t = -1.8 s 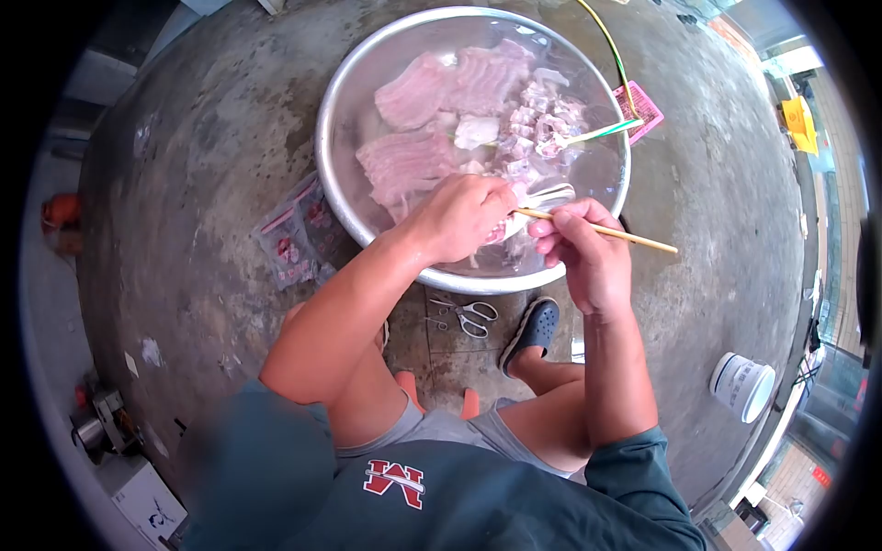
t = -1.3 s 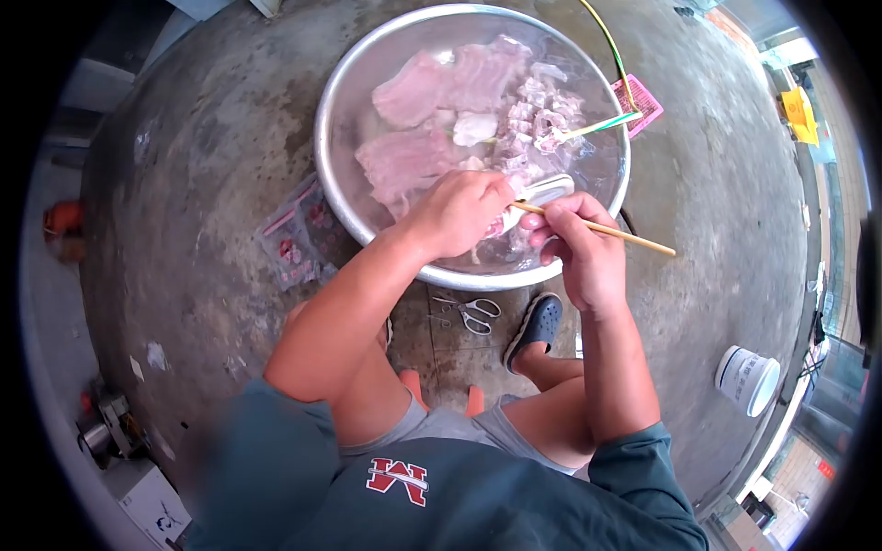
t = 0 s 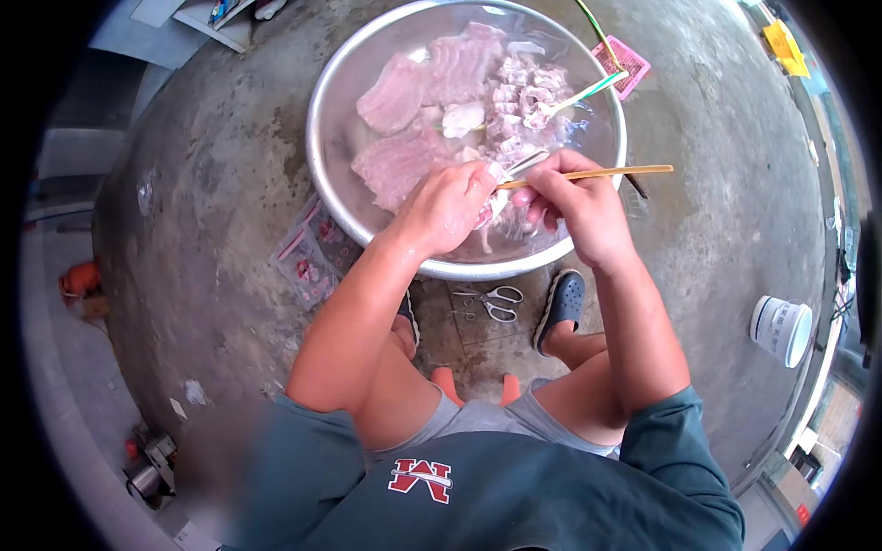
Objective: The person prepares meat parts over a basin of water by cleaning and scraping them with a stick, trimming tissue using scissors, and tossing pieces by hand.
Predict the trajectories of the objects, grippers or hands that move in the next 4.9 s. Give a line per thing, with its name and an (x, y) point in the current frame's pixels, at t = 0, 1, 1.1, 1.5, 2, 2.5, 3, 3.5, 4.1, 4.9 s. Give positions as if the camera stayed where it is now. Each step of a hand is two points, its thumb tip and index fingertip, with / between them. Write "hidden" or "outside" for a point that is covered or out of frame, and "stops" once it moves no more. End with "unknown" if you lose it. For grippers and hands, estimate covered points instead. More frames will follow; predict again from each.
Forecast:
wooden chopstick: (584, 175) (579, 215) (585, 195) (576, 206) (573, 207) (572, 208) (573, 200) (577, 187) (560, 221) (571, 185)
left hand: (492, 167)/(485, 197) (480, 164)/(480, 193) (482, 164)/(479, 195) (478, 168)/(472, 198) (483, 164)/(477, 197) (478, 169)/(474, 198) (479, 157)/(476, 188) (479, 160)/(481, 191) (473, 156)/(471, 191) (473, 151)/(476, 181)
right hand: (536, 171)/(534, 183) (534, 194)/(540, 199) (531, 188)/(535, 196) (521, 196)/(522, 204) (521, 195)/(523, 201) (530, 193)/(535, 197) (529, 191)/(532, 196) (525, 177)/(525, 191) (526, 196)/(530, 197) (526, 174)/(526, 184)

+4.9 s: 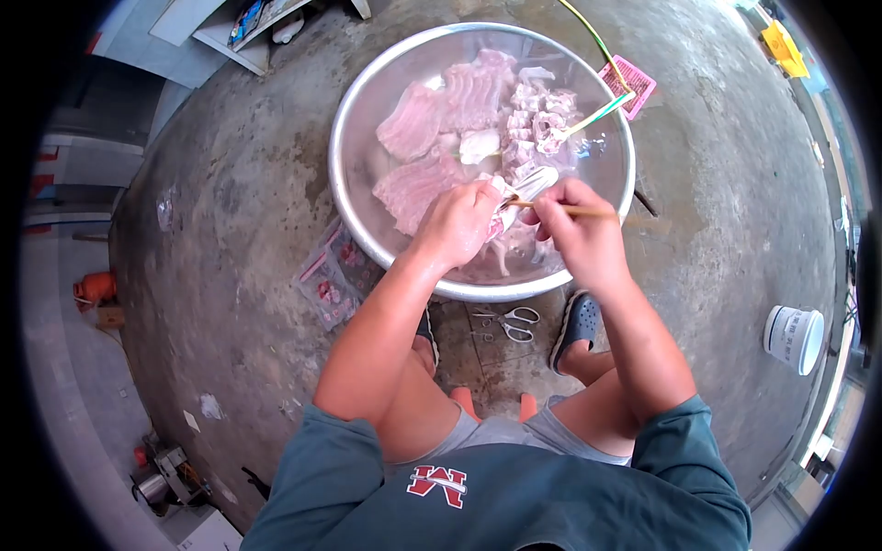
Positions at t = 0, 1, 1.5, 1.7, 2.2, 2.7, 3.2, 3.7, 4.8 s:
wooden chopstick: (582, 211) (588, 222) (559, 252) (539, 208) (511, 202) (498, 196) (495, 183) (466, 172) (515, 213)
raw duck head with bill: (513, 200) (517, 195) (509, 173) (469, 161) (446, 156) (458, 152) (485, 160) (444, 152) (505, 217)
left hand: (492, 181)/(495, 208) (495, 180)/(498, 204) (496, 170)/(523, 166) (456, 149)/(482, 145) (436, 142)/(469, 142) (449, 139)/(476, 131) (484, 159)/(507, 157) (446, 145)/(460, 142) (495, 236)/(493, 227)
right hand: (540, 202)/(541, 211) (546, 205)/(552, 209) (526, 220)/(527, 183) (537, 223)/(536, 196) (525, 238)/(517, 222) (514, 236)/(503, 243) (519, 222)/(501, 236) (515, 228)/(507, 243) (543, 221)/(526, 198)

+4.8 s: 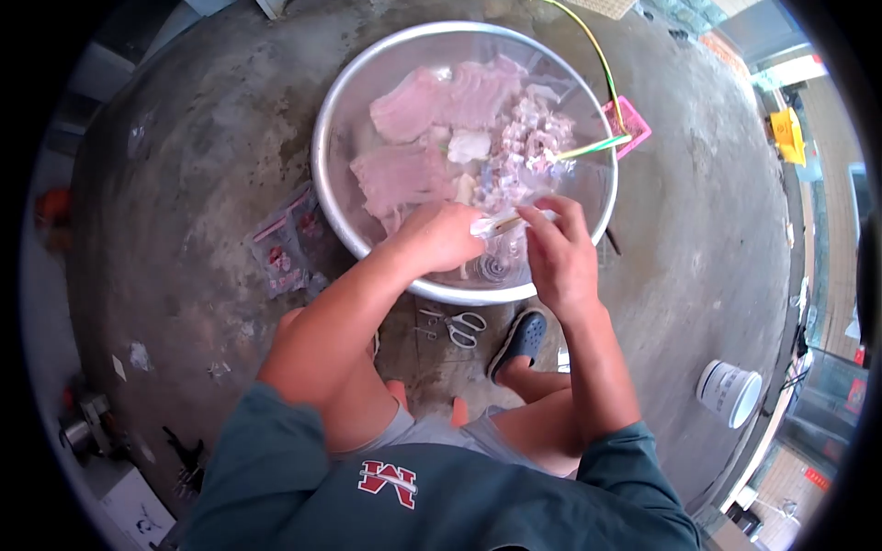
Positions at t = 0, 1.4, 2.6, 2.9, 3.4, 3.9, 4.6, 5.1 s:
wooden chopstick: (510, 223) (641, 248) (578, 216) (577, 216) (576, 223) (582, 221) (571, 200) (505, 231)
raw duck head with bill: (493, 225) (474, 204) (523, 195) (526, 198) (526, 200) (496, 179) (445, 171) (460, 172)
left hand: (480, 241)/(478, 231) (466, 225)/(465, 224) (500, 218)/(518, 173) (500, 220)/(521, 173) (504, 220)/(521, 177) (495, 202)/(481, 165) (450, 142)/(465, 150) (452, 154)/(471, 169)
right hand: (535, 238)/(526, 212) (617, 207)/(598, 203) (536, 205)/(534, 206) (537, 209)/(533, 211) (545, 210)/(544, 216) (549, 204)/(542, 208) (552, 205)/(542, 202) (501, 238)/(507, 243)

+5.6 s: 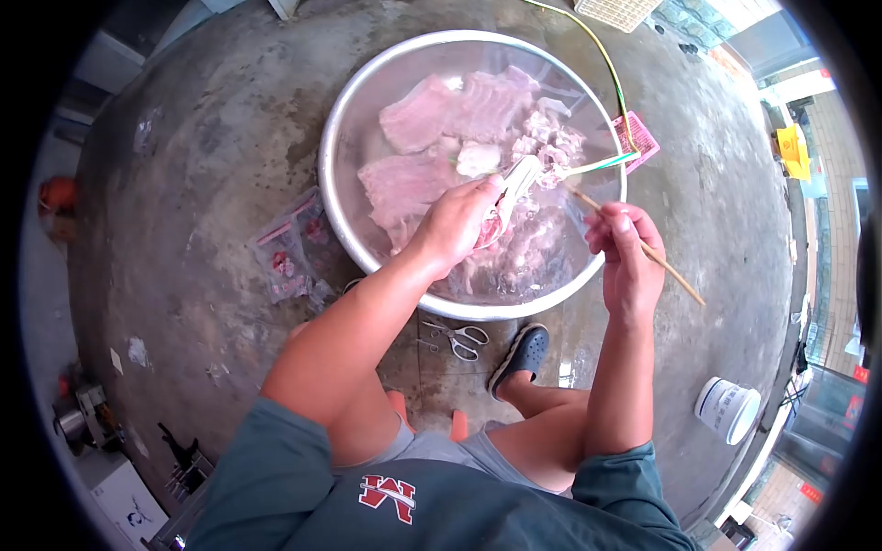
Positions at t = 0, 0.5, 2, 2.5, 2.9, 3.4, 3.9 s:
wooden chopstick: (635, 241) (621, 248) (587, 233) (567, 221) (613, 235) (607, 254) (596, 256)
raw duck head with bill: (504, 201) (515, 203) (471, 184) (483, 190) (510, 209) (523, 221) (517, 235)
left hand: (495, 179)/(513, 203) (506, 182)/(527, 199) (455, 163)/(488, 178) (474, 179)/(491, 187) (494, 191)/(505, 212) (520, 216)/(521, 233) (517, 212)/(513, 244)
right hand: (621, 210)/(606, 207) (598, 227)/(590, 234) (557, 217)/(554, 220) (551, 221)/(555, 211) (604, 220)/(584, 220) (576, 232)/(563, 235) (563, 238)/(549, 241)

